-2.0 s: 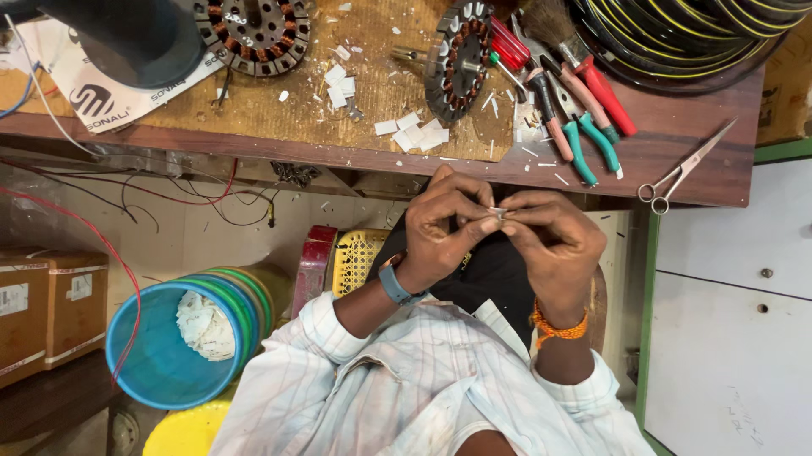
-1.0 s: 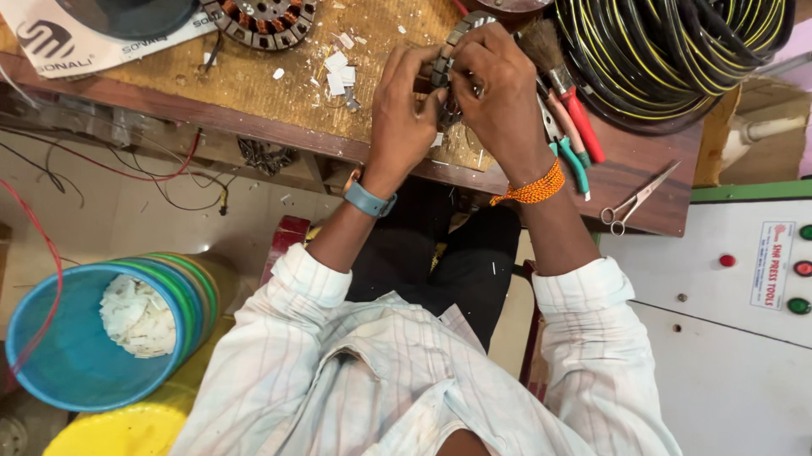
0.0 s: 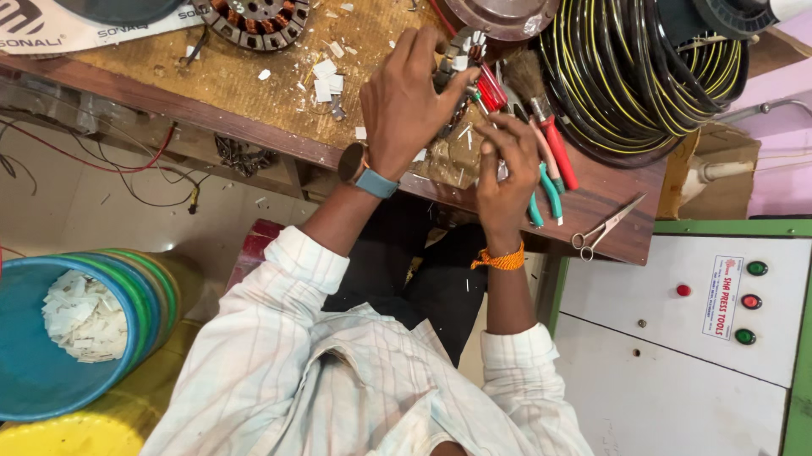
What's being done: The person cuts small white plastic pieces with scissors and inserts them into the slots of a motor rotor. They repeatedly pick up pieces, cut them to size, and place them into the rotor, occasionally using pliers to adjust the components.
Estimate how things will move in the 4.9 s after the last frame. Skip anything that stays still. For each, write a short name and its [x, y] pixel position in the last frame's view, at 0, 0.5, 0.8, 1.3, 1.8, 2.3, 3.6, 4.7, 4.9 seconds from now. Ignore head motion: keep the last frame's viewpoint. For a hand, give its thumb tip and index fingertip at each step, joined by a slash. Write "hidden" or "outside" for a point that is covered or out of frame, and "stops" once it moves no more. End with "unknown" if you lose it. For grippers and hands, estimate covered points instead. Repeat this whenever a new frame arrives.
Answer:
motor rotor with copper windings and shaft: [462, 76] [456, 75] [452, 76] [448, 66] [450, 79] [490, 99] stops
steel scissors: [608, 225] [608, 225] [608, 225] [608, 225] [608, 225] [608, 225] [540, 273] [476, 257] [474, 258]
small white plastic piece: hidden hidden hidden hidden hidden [379, 124] [471, 227] [471, 238] [469, 241]
left hand: [471, 70]/[434, 53] [445, 58]/[425, 46] [443, 85]/[425, 45] [445, 89]/[426, 60] [446, 90]/[427, 58] [363, 137]/[367, 117] [466, 223]/[469, 218] [474, 231]/[471, 232] [472, 234]/[470, 235]
right hand: [486, 140]/[480, 125] [483, 163]/[479, 148] [492, 133]/[488, 118] [465, 91]/[457, 57] [478, 114]/[458, 66] [650, 288]/[646, 272] [488, 324]/[493, 277] [448, 328]/[437, 291] [446, 328]/[438, 292]

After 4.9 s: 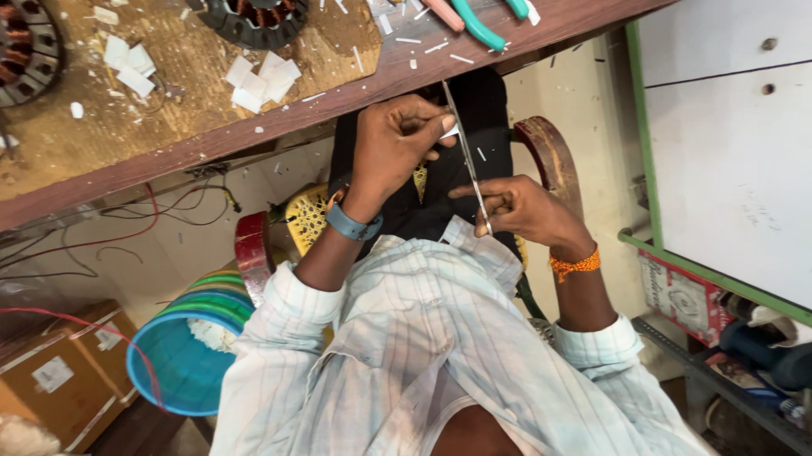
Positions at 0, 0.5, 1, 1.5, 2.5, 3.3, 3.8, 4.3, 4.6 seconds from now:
motor rotor with copper windings and shaft: [254, 13] [254, 13] [254, 13] [254, 13] [254, 13] outside outside outside outside
steel scissors: [464, 147] [631, 13] outside stops
small white plastic piece: [450, 128] [443, 105] [456, 125] [468, 134] [445, 134] hidden hidden hidden hidden
left hand: [448, 119]/[449, 119] [433, 111]/[436, 105] [448, 124]/[446, 126] [461, 145]/[462, 114] [433, 138]/[434, 139] outside outside outside outside
right hand: [475, 234]/[454, 197] [636, 74]/[666, 33] [545, 87]/[529, 68] [478, 136]/[482, 129] [447, 133]/[453, 135] outside outside [242, 17]/outside [323, 21]/[303, 1]

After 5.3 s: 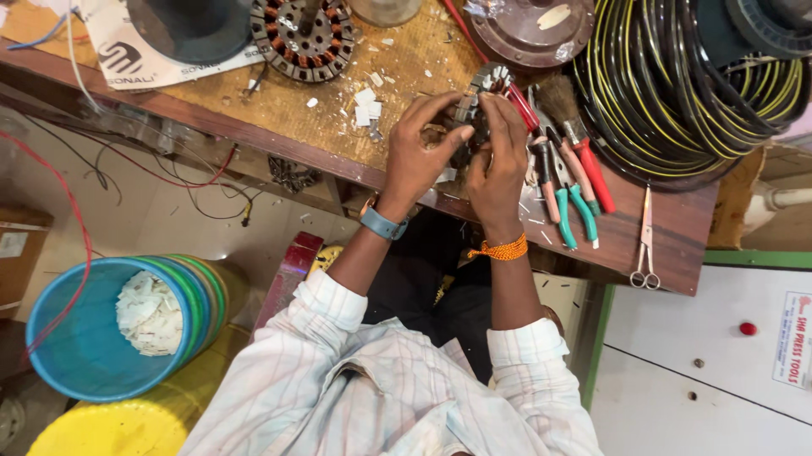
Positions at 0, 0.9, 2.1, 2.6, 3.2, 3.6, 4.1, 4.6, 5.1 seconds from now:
motor rotor with copper windings and shaft: [473, 114] [475, 115] [506, 124] stops
steel scissors: [646, 237] [646, 237] [646, 237] [646, 237] [646, 237] [646, 237] [646, 237] [638, 293] [503, 297]
small white plastic piece: hidden hidden hidden [433, 174] [418, 187] [395, 191] [445, 255] [485, 262] [504, 276]
left hand: [469, 131]/[459, 94] [375, 103]/[361, 66] [184, 114]/[183, 84] [431, 181]/[429, 158] [407, 201]/[413, 184] [391, 201]/[388, 179] [444, 259]/[445, 245] [481, 259]/[484, 249] [502, 271]/[503, 267]
right hand: [492, 152]/[489, 94] [473, 150]/[485, 89] [548, 176]/[536, 151] [578, 315]/[571, 303] [604, 321]/[598, 305] [660, 282]/[670, 277] [651, 282]/[668, 273] [609, 307]/[626, 285] [475, 373]/[461, 326]

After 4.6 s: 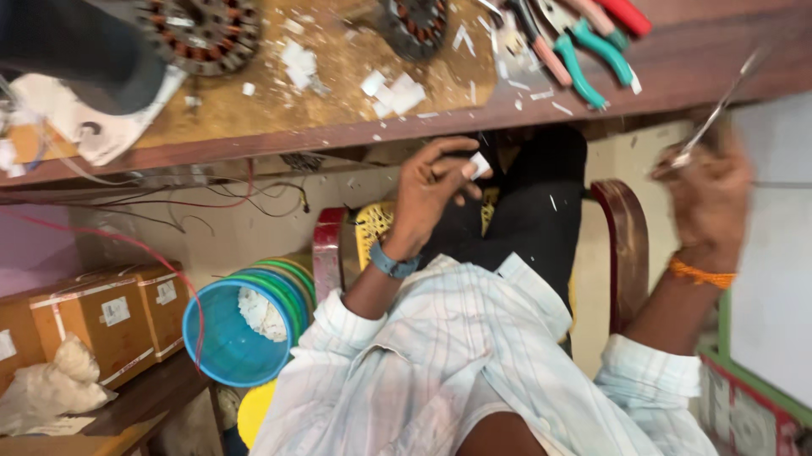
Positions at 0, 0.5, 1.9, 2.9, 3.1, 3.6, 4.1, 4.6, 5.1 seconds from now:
motor rotor with copper windings and shaft: [414, 20] [414, 20] [414, 20] [414, 20] [414, 20] [414, 20] outside [413, 2] outside
steel scissors: [713, 117] [515, 197] [762, 30] [761, 17] stops
small white plastic piece: [480, 166] [504, 174] [487, 181] [496, 212] [491, 198] [522, 119] [482, 71] [439, 21] outside
left hand: [471, 165]/[475, 151] [498, 169]/[501, 163] [485, 182]/[483, 179] [504, 218]/[488, 212] [489, 197]/[471, 203] [451, 113]/[453, 123] [440, 13]/outside [423, 14]/outside [419, 22]/outside
right hand: [676, 151]/[701, 109] [510, 287]/[488, 241] [706, 83]/[719, 76] [497, 207]/[506, 204] [492, 213]/[503, 197] [526, 135]/[531, 129] outside outside outside

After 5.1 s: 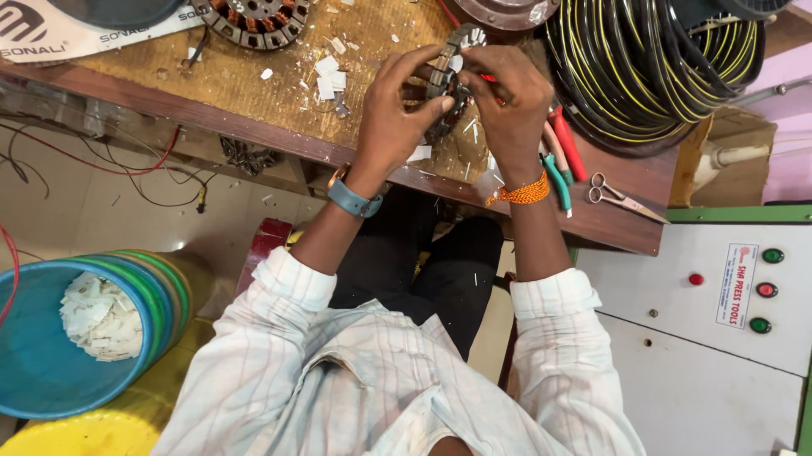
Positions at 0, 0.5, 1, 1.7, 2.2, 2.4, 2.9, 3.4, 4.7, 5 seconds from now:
motor rotor with copper windings and shaft: [450, 81] [448, 74] [444, 66] [453, 49] [461, 63] [469, 87] [477, 94] stops
steel scissors: [627, 203] [627, 203] [627, 203] [627, 203] [627, 203] [627, 203] [627, 203] [627, 203] [587, 273] [498, 275]
small white plastic piece: hidden hidden hidden hidden hidden hidden hidden hidden [379, 156] [454, 218]
left hand: [449, 107]/[437, 50] [449, 107]/[435, 42] [444, 98]/[430, 47] [440, 100]/[431, 51] [444, 95]/[430, 49] [446, 94]/[431, 54] [359, 138]/[381, 121] [371, 186]/[384, 134] [369, 157]/[375, 143] [452, 213]/[455, 203]
right hand: [459, 73]/[466, 50] [452, 63]/[460, 48] [463, 65]/[463, 52] [464, 105]/[459, 58] [492, 107]/[486, 72] [491, 147]/[480, 125] [537, 193]/[529, 186] [600, 196]/[605, 185] [553, 277]/[547, 273] [469, 330]/[461, 295]

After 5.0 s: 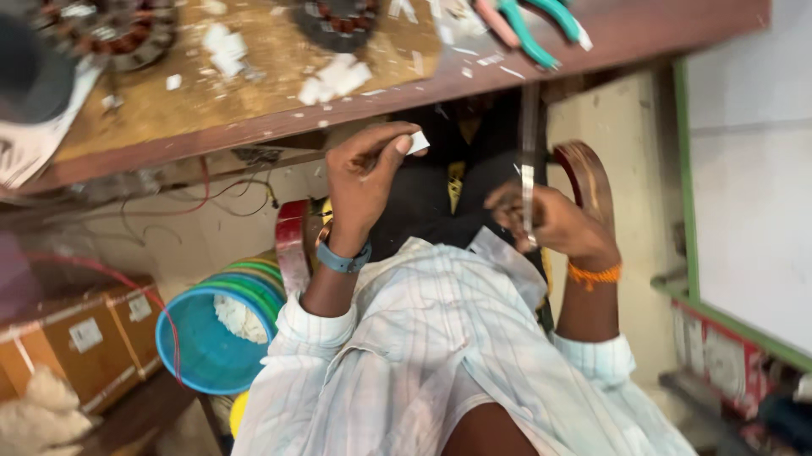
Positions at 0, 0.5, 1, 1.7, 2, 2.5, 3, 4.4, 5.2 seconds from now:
steel scissors: [528, 171] [489, 162] [664, 153] [704, 179] [683, 178] [583, 194] [482, 177] [486, 166] [484, 165]
small white plastic piece: [417, 142] [467, 142] [508, 103] [508, 103] [508, 126] [507, 168] [476, 149] [474, 141] [470, 139]
left hand: [407, 139]/[409, 124] [454, 127]/[457, 120] [433, 115]/[445, 120] [487, 109]/[492, 93] [488, 111]/[490, 98] [492, 170]/[496, 162] [467, 142]/[469, 137] [470, 133]/[470, 132] [468, 129]/[468, 128]
right hand: [509, 245]/[493, 209] [470, 245]/[454, 207] [605, 166]/[598, 146] [635, 185]/[631, 175] [615, 190]/[615, 178] [544, 222]/[543, 197] [485, 266]/[462, 225] [486, 259]/[467, 212] [494, 248]/[478, 217]

